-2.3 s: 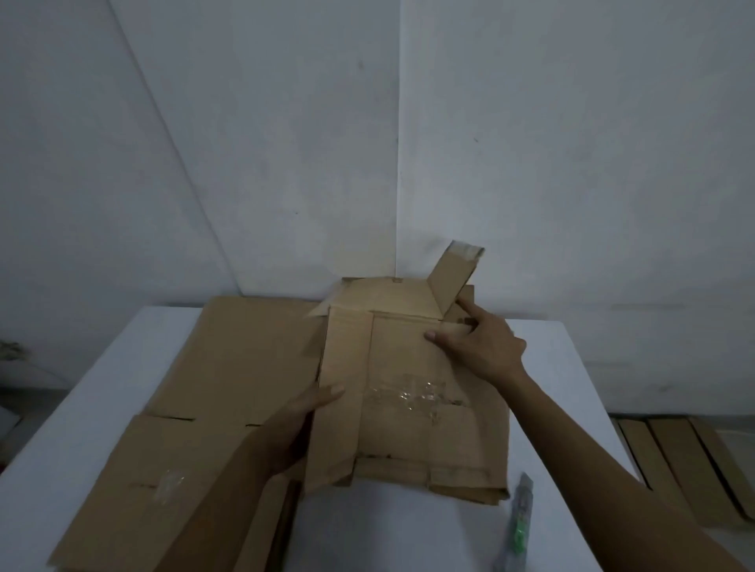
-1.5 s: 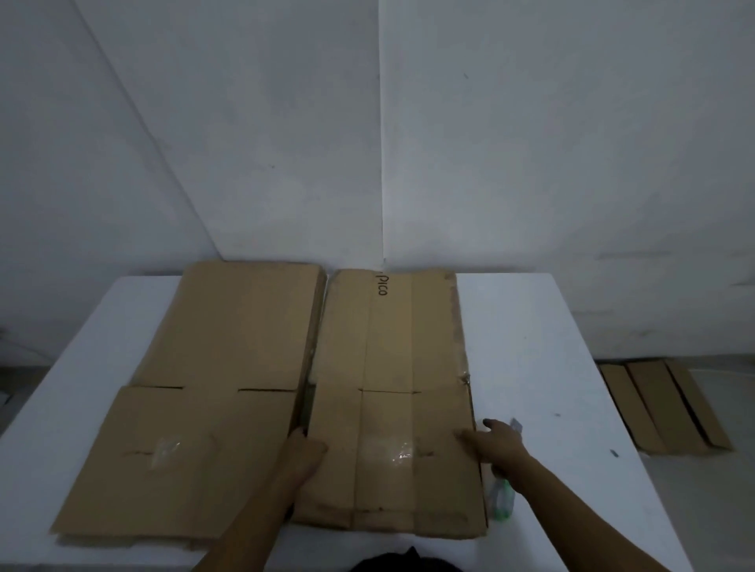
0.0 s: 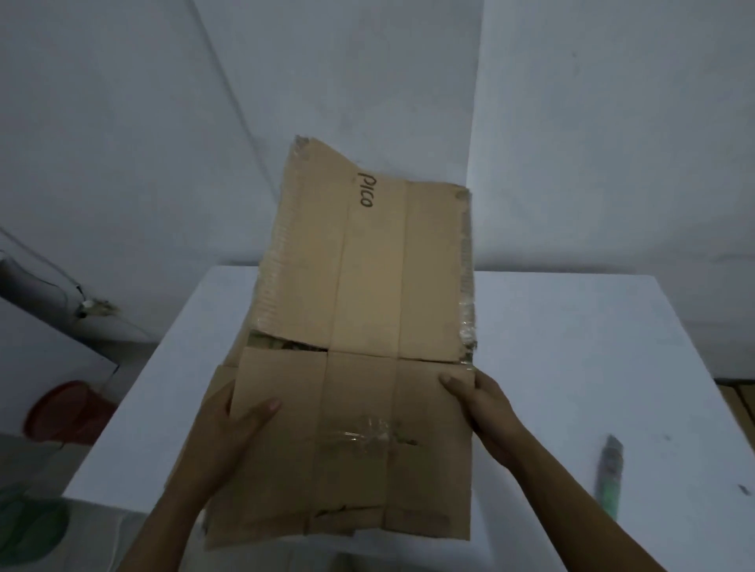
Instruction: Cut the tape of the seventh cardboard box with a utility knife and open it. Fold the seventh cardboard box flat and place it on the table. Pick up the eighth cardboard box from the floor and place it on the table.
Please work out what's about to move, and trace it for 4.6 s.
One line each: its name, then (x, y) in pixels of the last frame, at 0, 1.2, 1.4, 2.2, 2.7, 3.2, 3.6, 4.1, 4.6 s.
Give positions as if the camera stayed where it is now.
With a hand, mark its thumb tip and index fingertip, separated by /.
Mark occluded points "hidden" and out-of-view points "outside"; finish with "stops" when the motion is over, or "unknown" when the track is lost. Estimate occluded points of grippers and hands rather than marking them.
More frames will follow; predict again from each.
brown cardboard box marked 'pico': (360, 351) (307, 374) (308, 375) (312, 363) (312, 363) hidden hidden hidden hidden
left hand: (278, 397)/(270, 382) (223, 404)/(208, 383) (229, 408)/(213, 392) (279, 408)/(278, 371) outside/(606, 544) outside outside outside outside
right hand: (444, 377)/(438, 369) (361, 430)/(379, 411) (349, 433)/(381, 408) (401, 435)/(428, 419) outside outside outside outside outside

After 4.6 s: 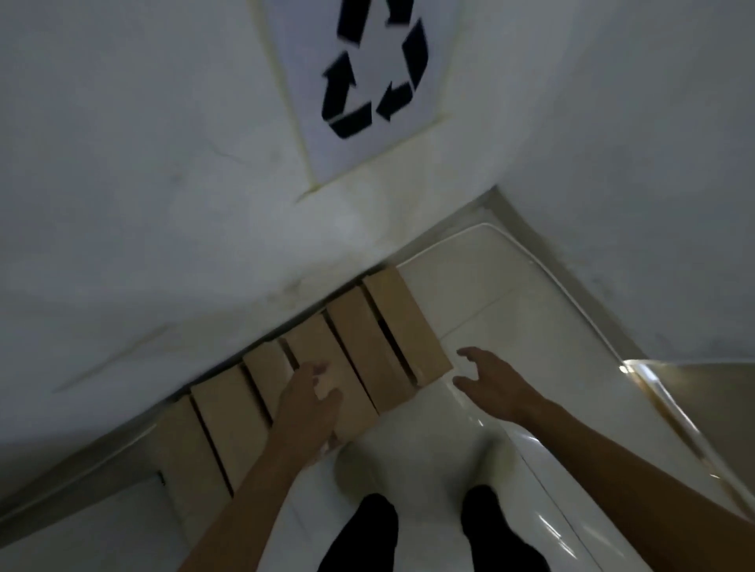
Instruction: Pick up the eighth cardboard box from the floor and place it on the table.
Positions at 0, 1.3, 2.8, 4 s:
brown cardboard box with green and white interior: (388, 337) (409, 342) hidden hidden
left hand: (333, 385)/(329, 362) (402, 377)/(383, 389) unknown
right hand: (454, 377)/(459, 350) (450, 358)/(457, 366) unknown

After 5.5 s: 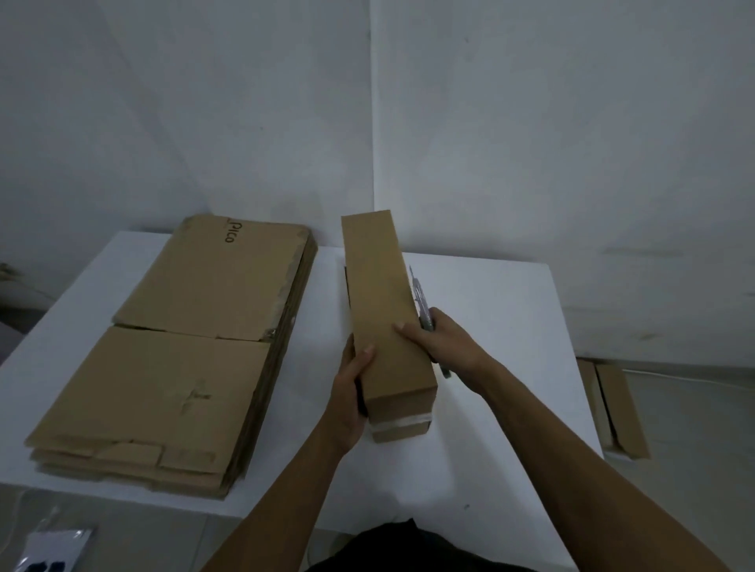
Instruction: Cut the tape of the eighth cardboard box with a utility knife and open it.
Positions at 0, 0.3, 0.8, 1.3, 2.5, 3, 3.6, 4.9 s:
brown cardboard box with green and white interior: (387, 321) (389, 354) (391, 364) (408, 386) (403, 390) (411, 388) stops
green and clear utility knife: (426, 321) (429, 344) (459, 404) (451, 384) (344, 343) (354, 349) (422, 389) (525, 432)
left hand: (375, 347)/(377, 332) (381, 400)/(388, 381) (339, 351)/(310, 320) (335, 374)/(311, 338) (338, 374)/(313, 338) (338, 374)/(313, 339) (362, 376)/(315, 337) (422, 388)/(391, 352)
right hand: (394, 314)/(406, 327) (407, 337)/(409, 361) (437, 396)/(427, 398) (423, 358)/(428, 377) (343, 343)/(349, 336) (358, 350)/(367, 347) (421, 383)/(437, 386) (541, 433)/(533, 428)

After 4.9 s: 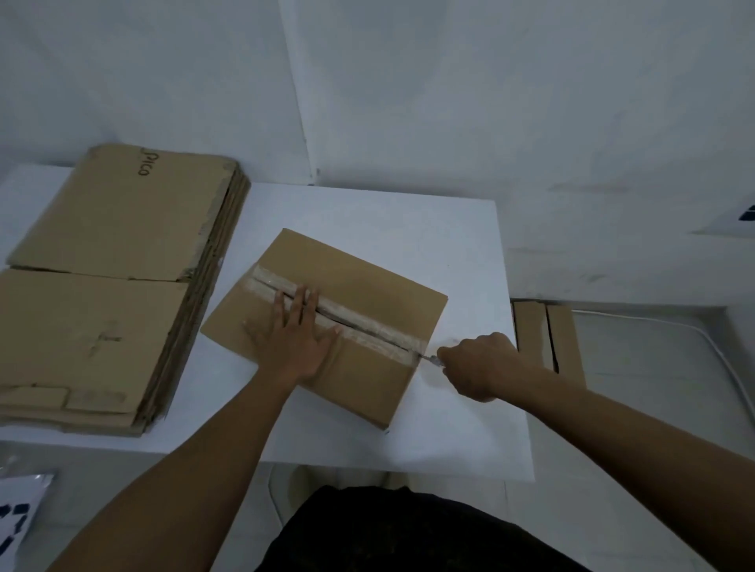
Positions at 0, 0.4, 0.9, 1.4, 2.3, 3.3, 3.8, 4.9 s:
brown cardboard box with green and white interior: (330, 323) (331, 322) (349, 320) (347, 319) (332, 317) (329, 317) (326, 317) (330, 279)
green and clear utility knife: (442, 362) (487, 419) (446, 419) (442, 398) (435, 429) (456, 389) (463, 369) (387, 390)
left hand: (340, 322)/(312, 288) (378, 314)/(353, 281) (438, 328)/(426, 276) (438, 318)/(426, 275) (432, 321)/(421, 278) (394, 385)/(389, 345) (394, 387)/(381, 349) (319, 286)/(279, 231)
right hand: (452, 361)/(448, 357) (466, 392)/(471, 407) (446, 379)/(435, 401) (441, 365)/(432, 388) (433, 393)/(425, 413) (420, 381)/(418, 367) (430, 357)/(434, 355) (387, 360)/(383, 348)

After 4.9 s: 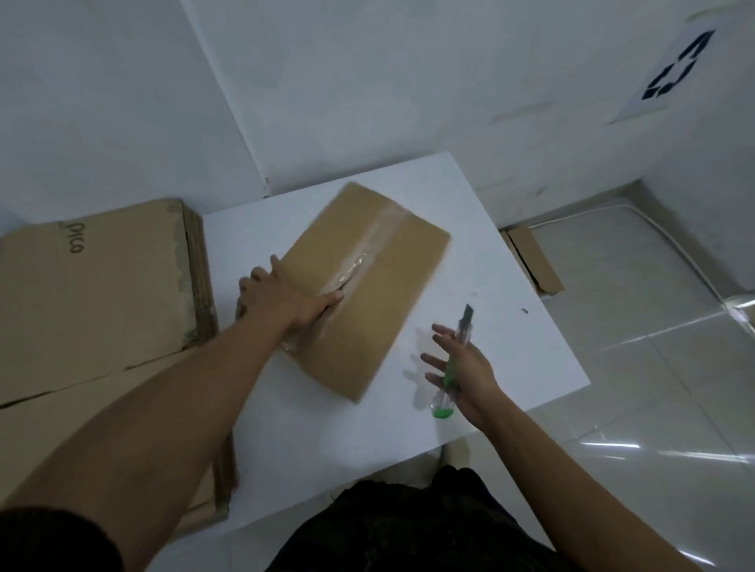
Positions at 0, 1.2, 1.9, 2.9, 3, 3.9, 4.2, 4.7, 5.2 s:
brown cardboard box with green and white interior: (348, 283) (353, 277) (353, 276) (347, 274) (350, 273) (340, 271) stops
green and clear utility knife: (453, 362) (472, 381) (457, 368) (454, 396) (459, 373) (443, 358) (447, 351) (474, 375) (477, 366)
left hand: (345, 294)/(273, 255) (436, 283)/(428, 234) (445, 305)/(443, 250) (441, 299)/(440, 251) (434, 299)/(433, 250) (384, 355)/(382, 326) (383, 356)/(376, 333) (394, 350)/(371, 295) (369, 371)/(375, 314)
right hand: (442, 335)/(431, 327) (463, 348)/(446, 361) (443, 332)/(428, 354) (436, 369)/(431, 390) (443, 363)/(440, 381) (415, 351)/(416, 337) (417, 342)/(424, 325) (465, 393)/(472, 361) (422, 326)/(410, 262)

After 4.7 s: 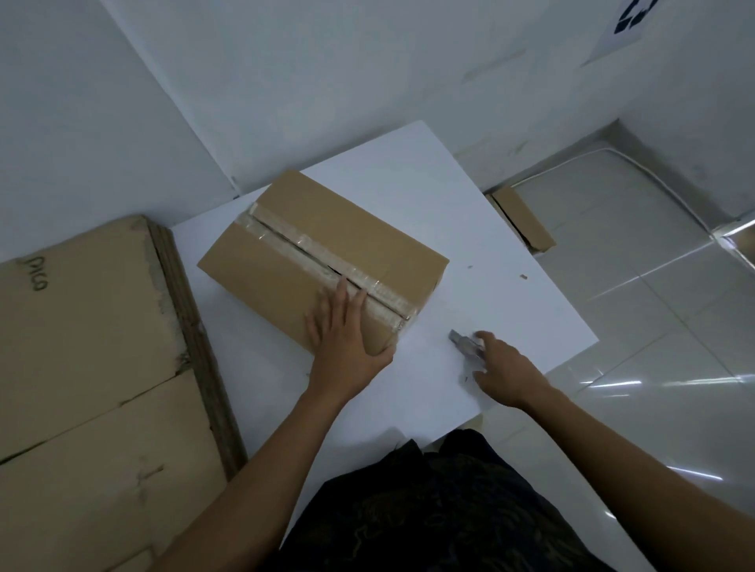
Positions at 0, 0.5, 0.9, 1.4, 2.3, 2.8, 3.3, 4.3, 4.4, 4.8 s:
brown cardboard box with green and white interior: (326, 264) (328, 269) (332, 264) (352, 242) (330, 270) (316, 279) (312, 278) (301, 272) (301, 276) (282, 237)
left hand: (395, 342)/(363, 288) (373, 366)/(371, 307) (377, 362)/(379, 292) (395, 298)/(379, 296) (302, 318)/(284, 292) (388, 355)/(389, 321) (337, 317)/(330, 316) (428, 358)/(398, 330) (435, 363)/(398, 326) (380, 294)/(371, 272)
right hand: (474, 372)/(477, 337) (421, 312)/(399, 247) (425, 282)/(391, 239) (421, 237)/(421, 183) (430, 275)/(428, 260) (484, 249)/(465, 254) (375, 340)/(412, 305) (442, 348)/(441, 343) (448, 346)/(446, 342) (437, 285)/(420, 278)

